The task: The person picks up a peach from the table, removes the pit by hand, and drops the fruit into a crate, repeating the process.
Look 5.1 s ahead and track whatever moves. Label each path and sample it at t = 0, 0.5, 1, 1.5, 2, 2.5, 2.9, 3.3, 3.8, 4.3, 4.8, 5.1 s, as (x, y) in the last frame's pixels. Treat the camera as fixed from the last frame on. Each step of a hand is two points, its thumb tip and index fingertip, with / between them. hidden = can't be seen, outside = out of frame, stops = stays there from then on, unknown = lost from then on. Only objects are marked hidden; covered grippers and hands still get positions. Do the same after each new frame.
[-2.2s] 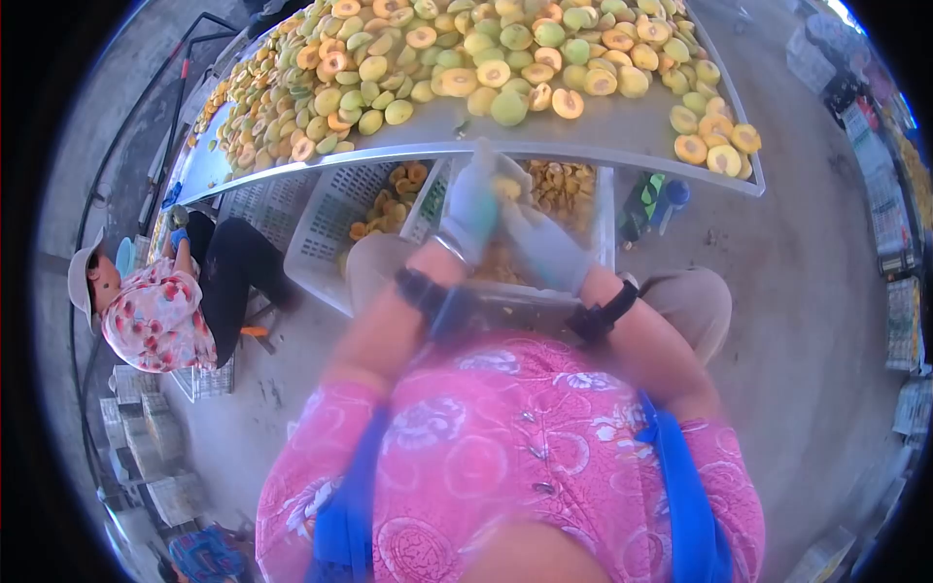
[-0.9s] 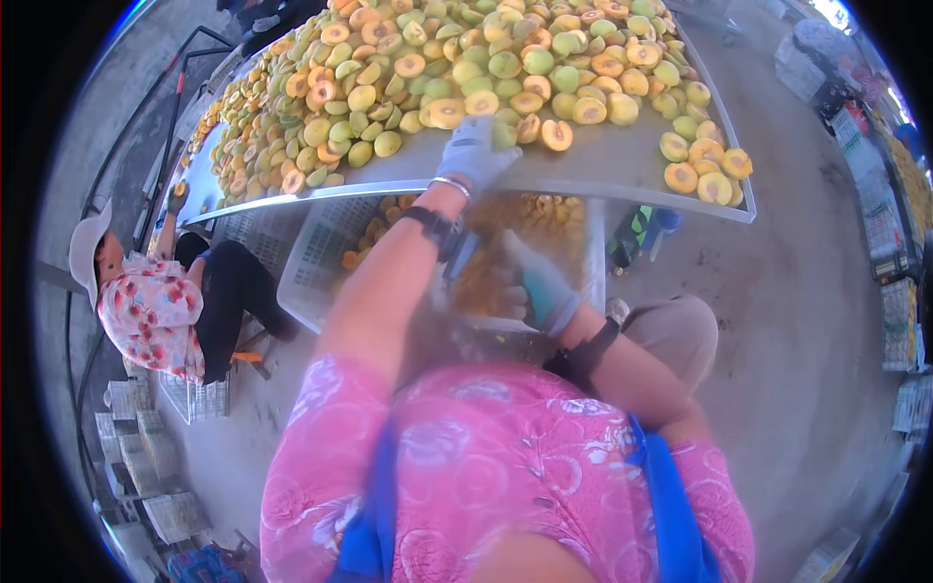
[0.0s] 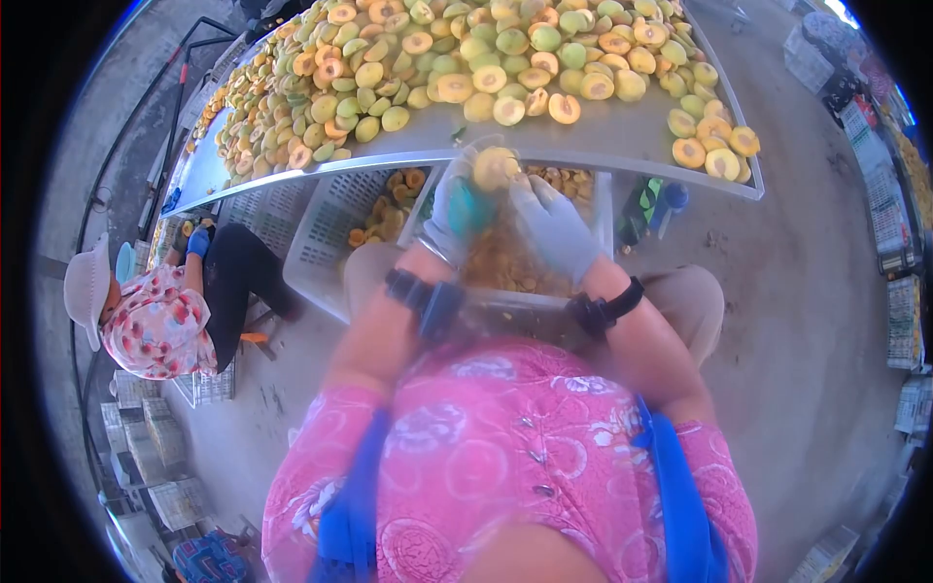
small pitting knife: (515, 178) (506, 184) (507, 193) (505, 203) (485, 221) (465, 249) (453, 250) (457, 228) (507, 211) hidden hidden hidden
green peach half: (494, 168) (499, 174) (501, 177) (502, 185) (482, 203) (468, 206) (455, 230) (424, 207) (482, 208) hidden hidden hidden
left hand: (491, 159)/(503, 144) (470, 153)/(500, 152) (473, 138)/(508, 155) (488, 140)/(515, 171) (476, 157)/(500, 200) (476, 186)/(490, 225) (449, 184)/(479, 213) (395, 173)/(418, 182) (475, 194)/(486, 191) (426, 134)/(429, 126) (430, 115)/(427, 109) (479, 109)/(475, 91)
right hand: (520, 187)/(515, 202) (505, 190)/(501, 194) (505, 194)/(494, 212) (502, 210)/(494, 227) (487, 216)/(481, 238) (466, 244)/(467, 269) (459, 242)/(454, 272) (475, 239)/(471, 263) (500, 232)/(514, 214) (536, 244)/(550, 230) (534, 249)/(537, 246) (499, 279)/(491, 227)

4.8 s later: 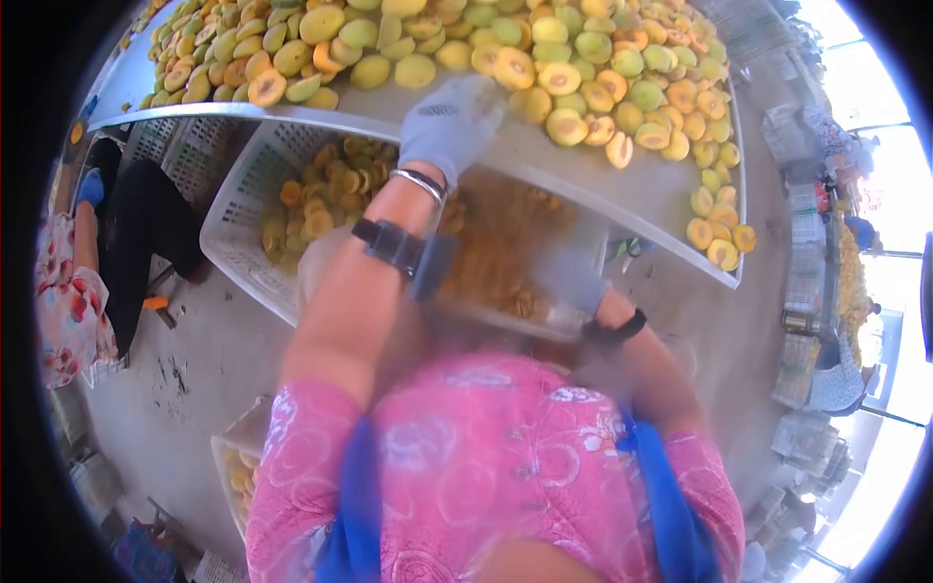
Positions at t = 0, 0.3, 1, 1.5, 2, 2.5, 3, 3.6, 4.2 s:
small pitting knife: hidden hidden hidden (556, 284) (568, 272) (548, 261) (540, 266) (523, 305) (527, 321)
yellow peach half: (560, 79) (560, 79) (513, 77) (511, 209) (534, 264) (523, 242) (529, 247) (523, 259) (529, 275)
left hand: (501, 106)/(490, 91) (543, 115)/(545, 90) (539, 136)/(524, 84) (522, 242)/(521, 189) (548, 271)/(581, 255) (530, 245)/(551, 225) (525, 252)/(540, 240) (514, 228)/(547, 246) (528, 230)/(553, 270)
right hand: (534, 279)/(533, 273) (533, 337)/(535, 277) (556, 355)/(549, 340) (544, 311)/(543, 287) (554, 298)/(576, 266) (542, 295)/(542, 258) (534, 284)/(518, 261) (531, 309)/(512, 334) (530, 329)/(508, 349)

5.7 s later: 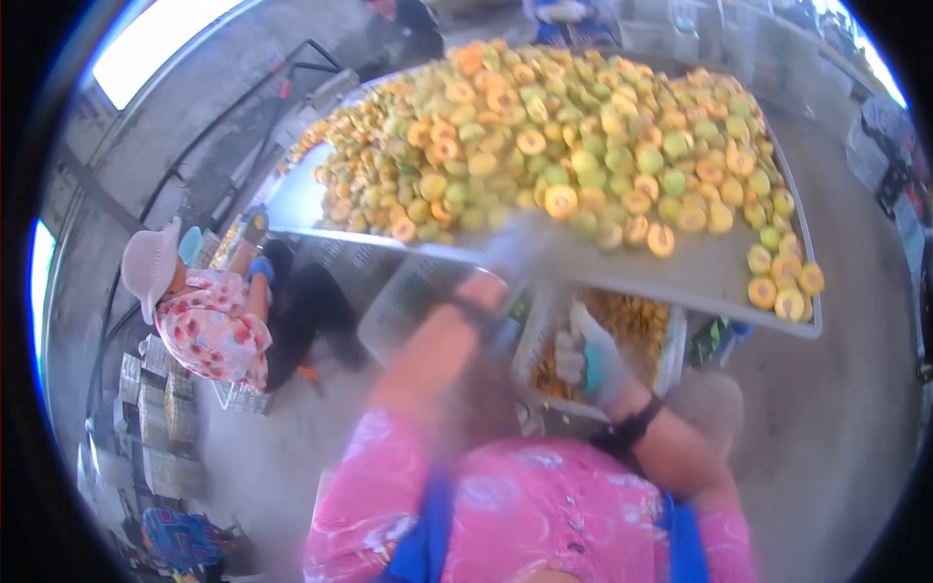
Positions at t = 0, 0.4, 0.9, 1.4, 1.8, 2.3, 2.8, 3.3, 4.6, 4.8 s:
small pitting knife: (576, 303) (584, 301) (588, 298) (602, 306) (598, 309) (593, 306) (592, 307) (597, 316) (580, 343) (571, 358)
yellow-green peach half: (583, 224) (586, 221) (578, 252) (585, 293) (571, 294) (583, 296) (579, 299) (595, 300) (585, 328) (577, 333)
left hand: (548, 238)/(544, 227) (594, 242)/(587, 214) (563, 243)/(579, 229) (581, 298)/(594, 280) (568, 291)/(587, 288) (575, 285)/(590, 272) (569, 288)/(584, 277) (585, 269)/(608, 284) (589, 281)/(606, 332) (588, 308)/(593, 329)
right hand: (582, 304)/(575, 334) (595, 308)/(578, 326) (582, 323)/(573, 309) (606, 313)/(593, 319) (598, 321)/(586, 316) (596, 316)/(582, 330) (588, 321)/(576, 322) (600, 316)/(583, 325) (592, 357)/(584, 377) (577, 360)/(559, 379)

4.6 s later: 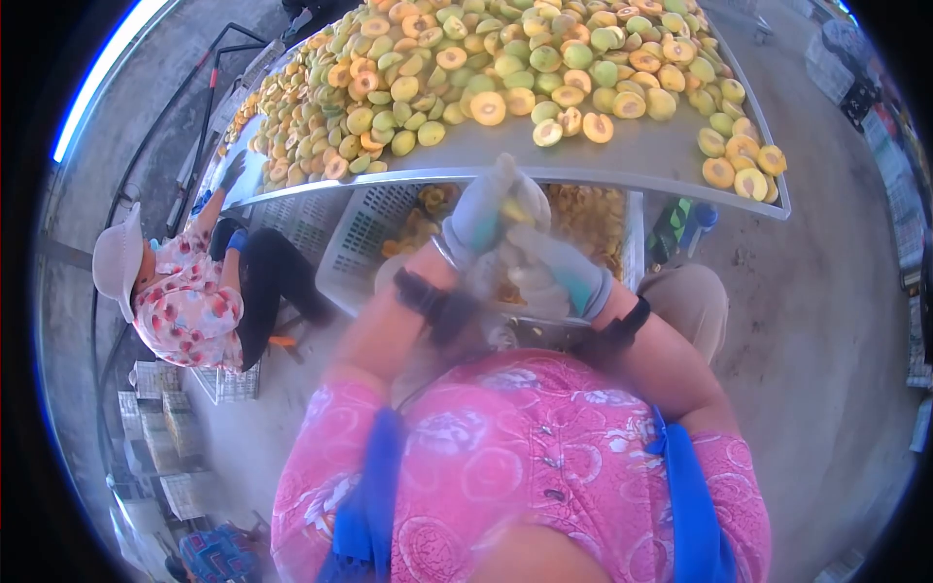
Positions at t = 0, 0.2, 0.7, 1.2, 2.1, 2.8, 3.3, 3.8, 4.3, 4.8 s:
small pitting knife: (512, 227) (502, 242) (490, 223) (523, 202) (533, 178) (538, 177) (535, 180) (533, 197) (520, 208) (514, 220)
yellow-green peach half: (515, 211) (512, 222) (487, 205) hidden hidden hidden hidden hidden hidden hidden
large orange peach half: (488, 108) (488, 108) (488, 108) (488, 108) (498, 138) (526, 169) (534, 163) (533, 177) (528, 189) (507, 197)
left hand: (507, 159)/(537, 210) (516, 190)/(529, 216) (457, 164)/(489, 196) (449, 131)/(440, 122) (512, 143)/(504, 124) (511, 153)/(529, 142) (517, 141)/(534, 146) (512, 132)/(550, 159) (522, 147)/(548, 187) (502, 155)/(527, 192)
right hand: (528, 241)/(523, 263) (509, 243)/(493, 267) (505, 232)/(502, 262) (526, 198)/(512, 215) (536, 182)/(523, 198) (541, 185)/(524, 195) (523, 219)/(520, 204) (535, 201)/(525, 220) (522, 220)/(509, 227) (516, 218)/(499, 238)

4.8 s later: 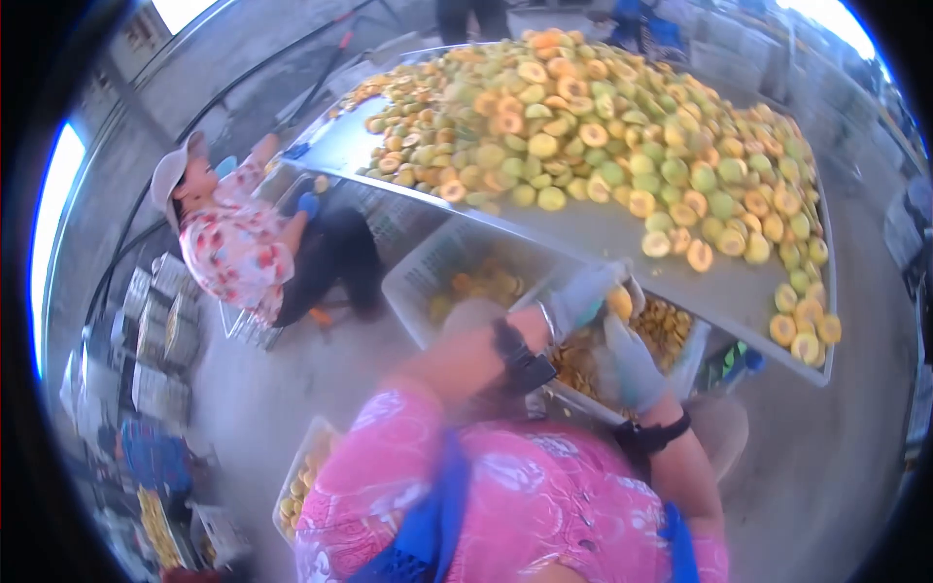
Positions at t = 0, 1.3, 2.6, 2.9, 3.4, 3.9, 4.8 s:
small pitting knife: (611, 319) (582, 318) (599, 292) (613, 289) (627, 314) (628, 304) (613, 307)
large orange peach half: (620, 302) (587, 299) hidden hidden hidden hidden hidden
yellow peach half: hidden hidden (600, 196) (597, 235) (600, 285) (609, 297) (602, 299)
left hand: (631, 263)/(636, 303) (596, 256)/(613, 308) (601, 202)/(592, 179) (597, 237)/(601, 225) (603, 284)/(623, 276) (611, 283)/(627, 280) (596, 276)/(617, 280)
right hand: (613, 318)/(591, 329) (587, 317)/(582, 338) (606, 296)/(587, 309) (626, 296)/(606, 306) (618, 324)/(610, 310) (631, 316)/(607, 320) (613, 315)/(599, 326)

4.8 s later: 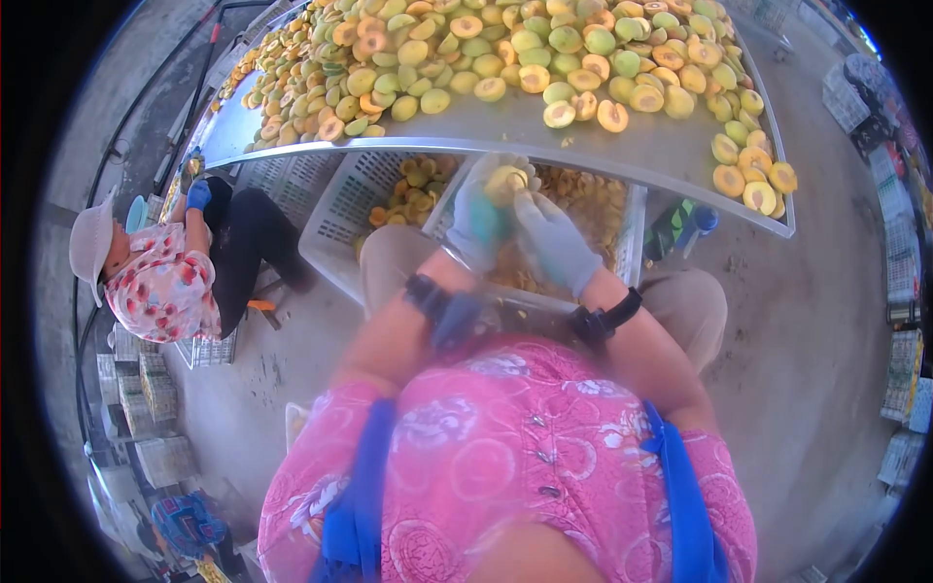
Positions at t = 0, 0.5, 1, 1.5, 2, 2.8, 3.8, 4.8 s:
small pitting knife: (519, 189) (513, 194) (513, 201) (507, 217) (490, 200) (533, 198) hidden (574, 201)
yellow peach half: (504, 184) (505, 180) (511, 184) (504, 199) (452, 177) hidden hidden hidden
yellow-orange peach half: (490, 89) (490, 89) (490, 89) (490, 89) (490, 89) (530, 91) (754, 152) (555, 163)
left hand: (490, 161)/(516, 159) (495, 147)/(520, 160) (490, 137)/(527, 170) (485, 144)/(521, 195) (420, 140)/(455, 145) (536, 95)/(529, 89) (765, 160)/(749, 130) (565, 161)/(577, 160)
right hand: (521, 197)/(510, 214) (513, 199)/(510, 207) (511, 209)/(503, 222) (515, 217)/(510, 246) (506, 208)/(496, 234) (537, 199)/(510, 218) (595, 215)/(576, 233) (586, 211)/(557, 231)

